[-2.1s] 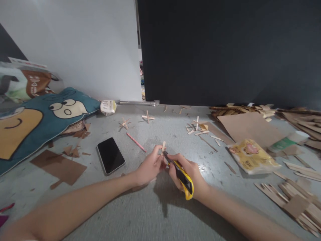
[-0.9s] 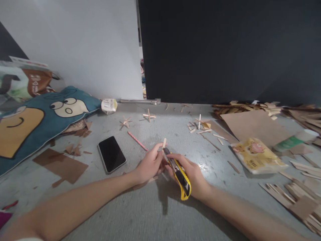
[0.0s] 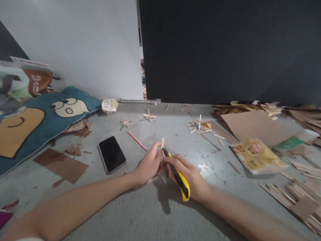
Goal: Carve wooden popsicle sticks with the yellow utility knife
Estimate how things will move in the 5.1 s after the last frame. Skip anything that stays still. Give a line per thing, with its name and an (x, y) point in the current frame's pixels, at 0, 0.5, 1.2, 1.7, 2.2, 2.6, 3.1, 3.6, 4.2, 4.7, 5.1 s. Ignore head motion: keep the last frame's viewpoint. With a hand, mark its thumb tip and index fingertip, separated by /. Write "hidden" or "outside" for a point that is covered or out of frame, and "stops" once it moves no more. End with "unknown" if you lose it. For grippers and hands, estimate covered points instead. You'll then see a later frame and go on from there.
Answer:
yellow and black utility knife: (179, 175) (183, 176) (184, 175) (185, 177) (189, 172) (194, 171) (187, 166) (182, 167) (189, 162) (189, 157) (188, 156)
wooden popsicle stick: (162, 146) (163, 146) (164, 147) (166, 148) (168, 148) (168, 148) (171, 151) (170, 156) stops
left hand: (166, 148)/(168, 147) (167, 148)/(168, 148) (166, 149)/(168, 149) (169, 154)/(171, 151) (168, 152)/(171, 152) (170, 154)/(172, 155) (173, 156)/(173, 154) (175, 162)/(174, 158) (174, 163)/(175, 161) (173, 157)/(171, 162) (174, 157)/(168, 163)
right hand: (171, 170)/(162, 162) (171, 166)/(165, 160) (172, 165)/(166, 157) (174, 166)/(167, 162) (175, 161)/(171, 161) (178, 162)/(173, 161) (177, 161)/(173, 155) (175, 162)/(170, 158) (178, 160)/(179, 156) (176, 159)/(179, 151) (175, 158)/(178, 150)

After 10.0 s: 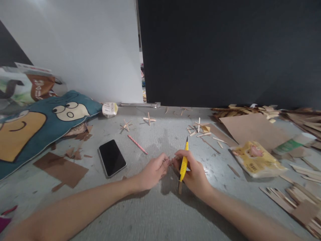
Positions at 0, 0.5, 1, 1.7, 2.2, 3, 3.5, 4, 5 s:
yellow and black utility knife: (185, 162) (185, 161) (187, 160) (187, 161) (196, 161) (189, 178) (188, 177) (185, 176) (191, 177)
wooden popsicle stick: (170, 160) (171, 160) (171, 158) (174, 164) (173, 159) (160, 146) (163, 147) (163, 148) (168, 151)
left hand: (172, 158)/(167, 168) (174, 161)/(169, 167) (171, 159)/(169, 166) (174, 167)/(171, 172) (172, 161)/(175, 164) (165, 151)/(167, 153) (166, 154)/(169, 152) (167, 155)/(168, 151) (170, 158)/(173, 158)
right hand: (175, 163)/(175, 157) (176, 165)/(176, 157) (178, 164)/(178, 154) (176, 162)/(178, 155) (185, 153)/(186, 151) (176, 170)/(174, 163) (176, 169)/(172, 162) (176, 168)/(169, 160) (178, 166)/(175, 175)

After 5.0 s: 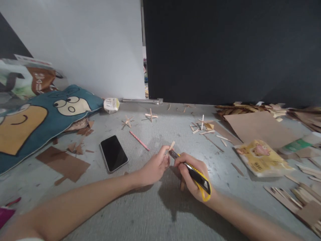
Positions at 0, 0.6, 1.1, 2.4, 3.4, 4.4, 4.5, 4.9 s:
yellow and black utility knife: (194, 174) (182, 172) (188, 176) (178, 179) (181, 179) (192, 173) (193, 173) (194, 170)
left hand: (172, 154)/(175, 155) (173, 149)/(172, 149) (171, 150)/(175, 153) (168, 147)/(171, 149) (168, 149)/(171, 150) (170, 147)/(170, 155) (170, 147)/(169, 155) (169, 146)/(167, 154)
right hand: (180, 163)/(177, 171) (170, 165)/(170, 163) (174, 166)/(174, 168) (171, 169)/(167, 168) (174, 168)/(165, 158) (178, 162)/(172, 166) (178, 161)/(173, 166) (180, 159)/(174, 162)

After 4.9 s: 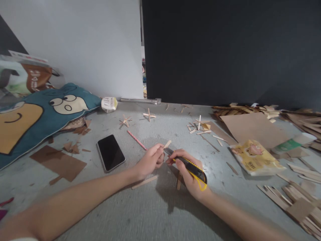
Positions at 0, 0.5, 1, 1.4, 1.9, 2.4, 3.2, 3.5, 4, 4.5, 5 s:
yellow and black utility knife: (191, 169) (183, 174) (193, 167) (180, 175) (193, 166) (194, 165) (183, 176) (180, 184) (178, 181) (179, 182) (181, 182)
right hand: (176, 158)/(171, 162) (170, 162)/(166, 163) (178, 157)/(175, 161) (168, 164)/(166, 167) (177, 157)/(174, 163) (177, 156)/(174, 160) (167, 166)/(170, 167) (166, 174)/(172, 171) (170, 171)/(165, 161) (169, 170)/(163, 165) (171, 169)/(165, 167)

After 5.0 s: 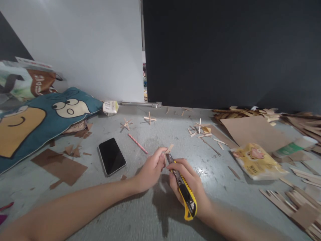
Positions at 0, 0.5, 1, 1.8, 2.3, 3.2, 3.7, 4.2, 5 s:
yellow and black utility knife: (183, 187) (190, 180) (192, 173) (193, 175) (177, 167) (178, 167) stops
wooden popsicle stick: (169, 149) (169, 152) (167, 149) (165, 146) (164, 150) (175, 153) (172, 152) (171, 152) (162, 144)
left hand: (166, 152)/(171, 155) (167, 153)/(171, 160) (167, 150)/(169, 156) (165, 148)/(168, 152) (166, 154)/(171, 148) (174, 162)/(182, 160) (173, 158)/(177, 161) (174, 157)/(174, 161) (167, 148)/(166, 154)
right hand: (173, 173)/(167, 171) (175, 166)/(171, 172) (175, 162)/(172, 164) (176, 162)/(173, 163) (181, 166)/(168, 153) (175, 158)/(172, 160) (172, 156)/(169, 160) (171, 155)/(169, 159) (171, 163)/(177, 166)

